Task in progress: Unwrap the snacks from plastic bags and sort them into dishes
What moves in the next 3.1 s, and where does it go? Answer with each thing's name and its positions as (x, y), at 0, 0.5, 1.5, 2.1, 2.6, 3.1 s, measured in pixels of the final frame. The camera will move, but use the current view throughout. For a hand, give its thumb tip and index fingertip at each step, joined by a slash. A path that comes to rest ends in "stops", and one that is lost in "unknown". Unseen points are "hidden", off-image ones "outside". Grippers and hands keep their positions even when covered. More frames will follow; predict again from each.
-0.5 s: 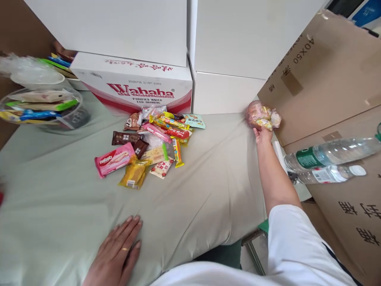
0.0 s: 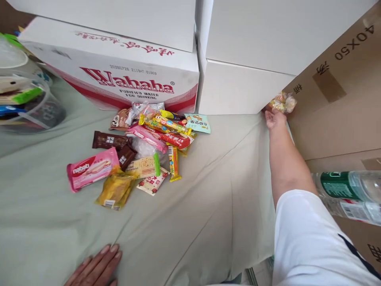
clear plastic bowl: (25, 103) (25, 103) outside (107, 231) (143, 176) hidden
yellow snack packet: (117, 189) (117, 189) (155, 198) (168, 259) stops
pink wafer packet: (93, 168) (93, 168) (93, 168) (93, 168) (163, 204) (154, 192)
right hand: (273, 110)/(274, 108) (220, 136)/(216, 134) (172, 205)/(161, 187) (145, 243)/(130, 231) (172, 171)/(172, 165) unknown

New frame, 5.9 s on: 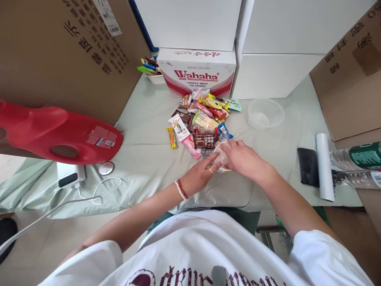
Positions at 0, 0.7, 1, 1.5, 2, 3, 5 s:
white paper cup with blue print: (223, 157) (203, 161) (204, 163) (200, 165) (186, 161) (215, 167) hidden
white square dish: (155, 76) (155, 76) (155, 76) (155, 76) (155, 76) (155, 76) (154, 91)
crumpled bunch of plastic wrap: (222, 149) (210, 155) (224, 150) (249, 83) (240, 97) stops
left hand: (211, 170)/(222, 166) (202, 170)/(201, 155) (203, 173)/(209, 163) (203, 181)/(207, 181) (190, 182)/(196, 181) (208, 185)/(211, 188) (156, 100)/(154, 95)
right hand: (224, 162)/(220, 149) (218, 161)/(211, 160) (225, 157)/(230, 148) (247, 93)/(261, 79) (241, 102)/(250, 85) (249, 160)/(245, 149) (253, 178)/(255, 173)

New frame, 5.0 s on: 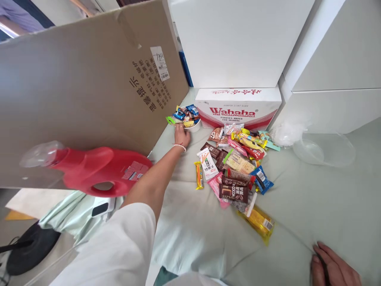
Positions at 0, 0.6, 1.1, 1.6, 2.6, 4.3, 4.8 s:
white square dish: (189, 123) (220, 158) (261, 213) (364, 239) (338, 228) stops
clear plastic wrap sheet: hidden hidden hidden hidden (322, 145) (204, 240) (210, 228)
yellow snack packet: (259, 222) (259, 222) (260, 222) (261, 222) (260, 214) stops
left hand: (189, 130)/(187, 125) (194, 164)/(191, 167) (232, 202)/(242, 200) (248, 239)/(264, 236) (175, 268)/(186, 262) (198, 235)/(194, 232) (206, 220)/(203, 222)
right hand: (311, 259)/(311, 247) (321, 264)/(312, 252) outside/(331, 253) (362, 278)/(358, 260) (351, 144)/(360, 149) (307, 126)/(312, 120) (221, 270)/(224, 232)

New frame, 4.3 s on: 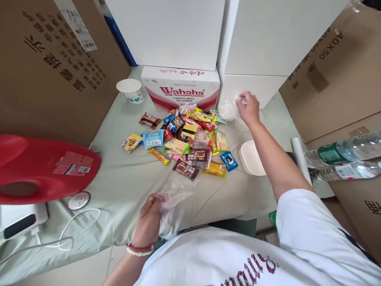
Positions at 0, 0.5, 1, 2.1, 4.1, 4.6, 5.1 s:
clear plastic wrap sheet: (174, 199) (178, 188) (185, 200) (207, 203) hidden hidden hidden
clear plastic wrap sheet: hidden hidden hidden hidden hidden (226, 126) (211, 192)
left hand: (167, 195)/(165, 198) (173, 184)/(172, 188) (163, 190)/(168, 195) (186, 195)/(182, 186) (167, 213)/(170, 205) (161, 214)/(168, 207) (209, 200)/(201, 194)
right hand: (237, 100)/(240, 96) (190, 208)/(189, 184) (200, 184)/(202, 182) (232, 185)/(234, 185) (255, 136)/(254, 131) (231, 133)/(237, 134) (218, 193)/(219, 194)

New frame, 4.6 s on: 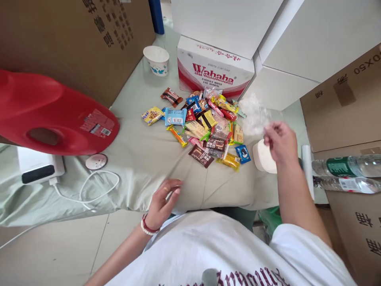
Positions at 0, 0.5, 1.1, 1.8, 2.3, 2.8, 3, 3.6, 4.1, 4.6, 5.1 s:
clear plastic wrap sheet: (256, 119) (227, 179) (210, 185) (207, 180) (216, 183) (216, 186) (216, 184) (203, 183) (205, 184) (199, 178) (191, 179)
yellow snack packet: (230, 161) (230, 161) (230, 161) (230, 161) (230, 161) (231, 161) (258, 163) (203, 178) (203, 178) (203, 178) (197, 177)
left hand: (180, 188)/(185, 184) (225, 185)/(216, 178) (172, 175)/(171, 170) (176, 171)/(171, 167) (195, 185)/(196, 172) (198, 192)/(199, 172) (200, 191)/(201, 169) (178, 216)/(193, 200) (172, 199)/(179, 196) (180, 165)/(176, 152) (178, 167)/(176, 164)
right hand: (261, 127)/(265, 129) (234, 180)/(232, 181) (230, 169)/(226, 171) (236, 168)/(233, 171) (240, 173)/(236, 175) (230, 166)/(233, 157) (254, 168)/(259, 160) (218, 192)/(216, 177) (231, 197)/(225, 196) (213, 161)/(212, 150) (204, 180)/(195, 180)

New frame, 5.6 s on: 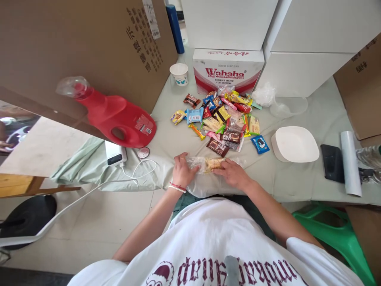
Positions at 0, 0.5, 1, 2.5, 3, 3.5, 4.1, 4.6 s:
clear plastic wrap sheet: (208, 165) (221, 164) (212, 157) (285, 143) stops
clear plastic wrap sheet: hidden hidden hidden hidden (240, 146) (239, 164) (226, 159) (219, 169)
yellow snack packet: (214, 164) (222, 164) (212, 157) (285, 143) stops
left hand: (195, 165)/(188, 158) (217, 167)/(220, 161) (214, 172)/(218, 167) (201, 172)/(205, 168) (203, 160)/(207, 159) (221, 160)/(218, 161) (197, 148)/(195, 150) (189, 160)/(185, 153)
right hand: (220, 173)/(211, 172) (230, 167)/(224, 165) (218, 157)/(216, 158) (257, 96)/(257, 90) (247, 138)/(246, 140) (261, 156)/(260, 158) (259, 172)/(256, 171) (259, 172)/(250, 168)

